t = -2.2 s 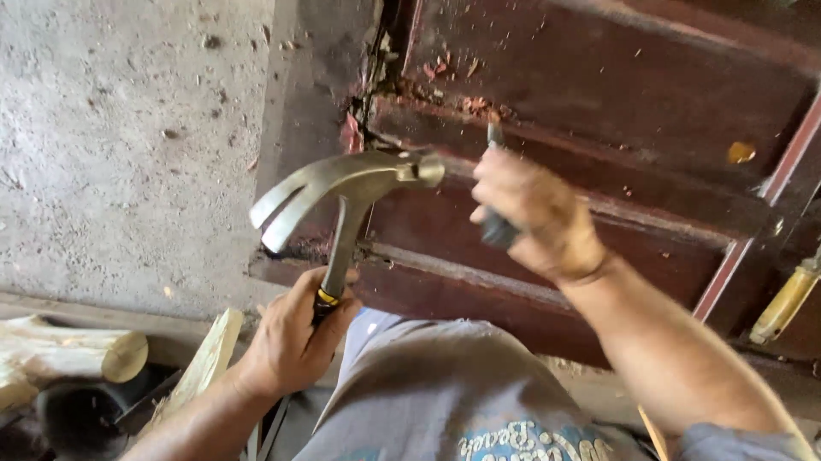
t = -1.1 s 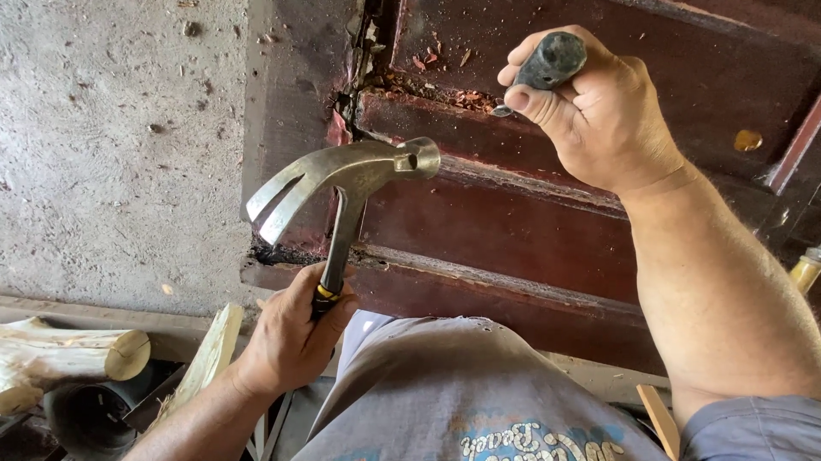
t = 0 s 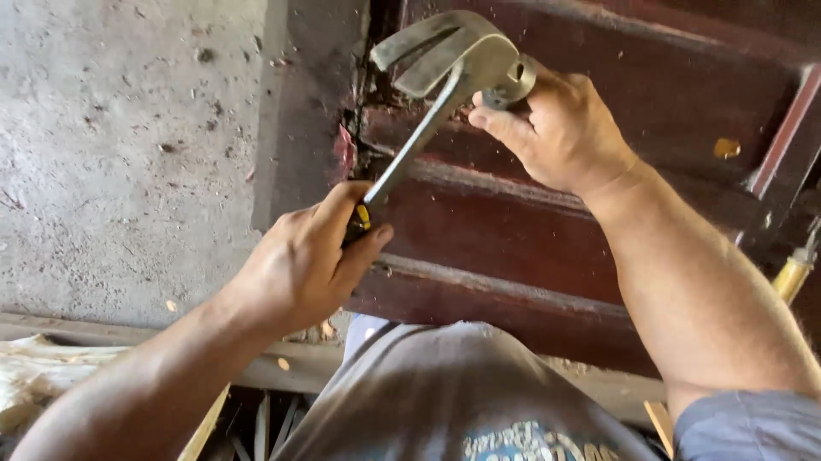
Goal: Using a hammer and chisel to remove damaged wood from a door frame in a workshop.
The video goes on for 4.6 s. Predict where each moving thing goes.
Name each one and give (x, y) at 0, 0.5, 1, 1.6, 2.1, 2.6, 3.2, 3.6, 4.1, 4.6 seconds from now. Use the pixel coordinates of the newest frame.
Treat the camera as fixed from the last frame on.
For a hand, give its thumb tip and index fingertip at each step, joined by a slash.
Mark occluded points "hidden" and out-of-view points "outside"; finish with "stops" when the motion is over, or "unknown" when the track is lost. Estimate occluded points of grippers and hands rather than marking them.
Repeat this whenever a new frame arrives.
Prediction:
steel claw hammer: (413, 143) (409, 172) (337, 234) (338, 223) (345, 221) (350, 218) (351, 218) (414, 152) (362, 143) (411, 143)
chisel with dark handle: (498, 97) (521, 114) (544, 156) (542, 79) (532, 75) (525, 72) (510, 75) (503, 93) (507, 79) (501, 90)
left hand: (383, 237)/(371, 199) (383, 263)/(376, 232) (344, 302)/(349, 276) (347, 295)/(350, 272) (350, 290)/(354, 267) (356, 287)/(357, 263) (354, 287)/(356, 264) (385, 246)/(375, 214) (362, 242)/(355, 215) (390, 241)/(381, 203)
right hand: (473, 119)/(483, 107) (477, 139)/(490, 109) (517, 174)/(526, 135) (515, 96)/(520, 72) (502, 95)/(508, 73) (496, 91)/(504, 69) (480, 98)/(489, 80) (468, 110)/(484, 77) (476, 109)/(496, 103) (474, 119)/(483, 103)

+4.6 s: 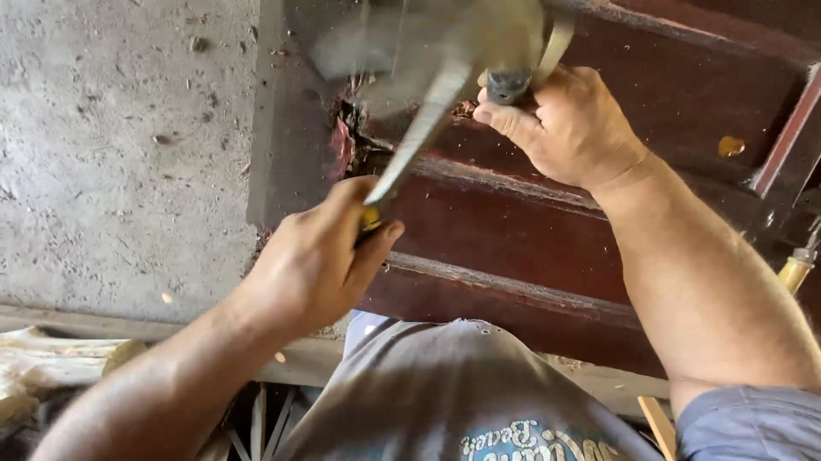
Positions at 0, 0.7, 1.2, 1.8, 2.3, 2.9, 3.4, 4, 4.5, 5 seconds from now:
steel claw hammer: (413, 138) (355, 234) (347, 235) (347, 224) (422, 148) (366, 202) (339, 223) (348, 220) (380, 125) (365, 114)
chisel with dark handle: (507, 85) (542, 179) (548, 89) (529, 84) (538, 89) (469, 218) (573, 87) (549, 73) (499, 71) (486, 80)
left hand: (390, 239)/(381, 199) (359, 305)/(354, 289) (354, 304)/(355, 284) (356, 293)/(357, 269) (395, 239)/(384, 209) (367, 274)/(365, 250) (349, 294)/(348, 270) (359, 290)/(358, 266) (374, 219)/(367, 187) (366, 213)/(359, 188)
right hand: (478, 114)/(488, 98) (515, 196)/(524, 162) (523, 104)/(523, 81) (503, 102)/(503, 81) (493, 112)/(499, 91) (466, 204)/(452, 192) (544, 104)/(547, 77) (520, 94)/(525, 64) (477, 102)/(494, 77) (473, 116)/(490, 87)

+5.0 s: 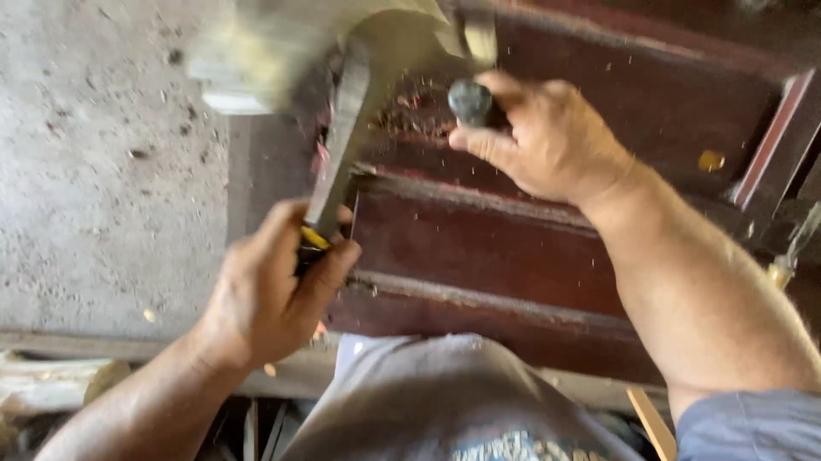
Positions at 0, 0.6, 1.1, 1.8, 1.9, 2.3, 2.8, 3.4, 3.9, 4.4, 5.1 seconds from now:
steel claw hammer: (344, 147) (392, 214) (320, 256) (324, 259) (326, 254) (377, 174) (379, 192) hidden hidden (314, 347) (356, 270)
chisel with dark handle: (470, 105) (484, 159) (520, 215) (538, 120) (524, 114) (470, 114) (486, 131) hidden hidden hidden (568, 19)
left hand: (349, 252)/(341, 224) (367, 296)/(361, 270) (333, 325)/(336, 307) (335, 333)/(340, 312) (335, 331)/(338, 308) (372, 268)/(363, 242) (370, 290)/(364, 259) unknown
right hand: (457, 142)/(474, 112) (467, 175)/(475, 147) (497, 237)/(506, 201) (511, 143)/(516, 108) (493, 142)/(497, 106) (456, 149)/(469, 107) (466, 162)/(478, 128) unknown

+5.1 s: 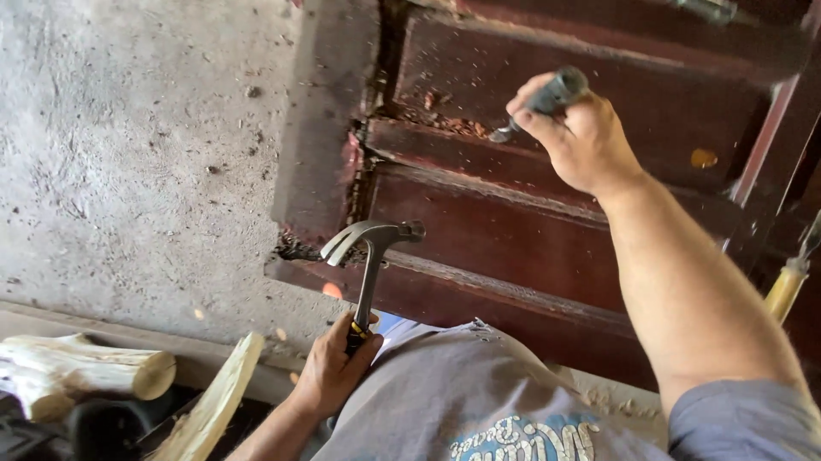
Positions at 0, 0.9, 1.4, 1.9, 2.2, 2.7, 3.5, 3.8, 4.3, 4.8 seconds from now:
steel claw hammer: (368, 284) (377, 299) (380, 297) (380, 294) (380, 294) (378, 289) (329, 214) (382, 205) (406, 220) (373, 262)
chisel with dark handle: (540, 102) (538, 139) (543, 138) (532, 140) (526, 142) (520, 141) (483, 144) (491, 156) (522, 169) (554, 215)
left hand: (376, 340)/(371, 329) (384, 354)/(375, 348) (383, 348)/(382, 334) (384, 345)/(383, 331) (383, 344)/(383, 331) (381, 342)/(381, 328) (357, 273)/(357, 259) (376, 273)/(375, 254) (395, 287)/(396, 274) (374, 320)/(375, 312)
right hand: (517, 115)/(514, 107) (508, 161)/(515, 146) (517, 152)/(519, 143) (505, 157)/(512, 145) (501, 160)/(508, 146) (494, 162)/(502, 147) (472, 171)/(494, 154) (473, 176)/(469, 144) (492, 186)/(503, 172) (530, 226)/(536, 194)

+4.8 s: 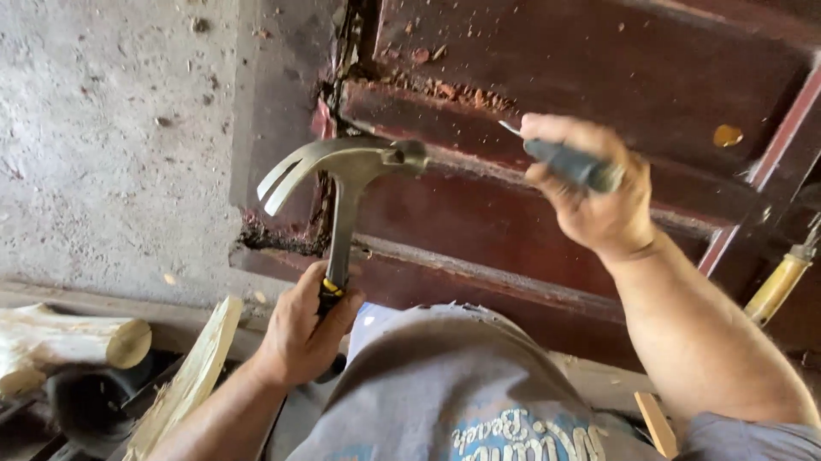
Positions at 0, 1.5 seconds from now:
chisel with dark handle: (562, 159) (535, 72)
left hand: (353, 298)/(354, 287) (356, 291)/(358, 267)
right hand: (531, 175)/(538, 131) (504, 99)/(505, 72)

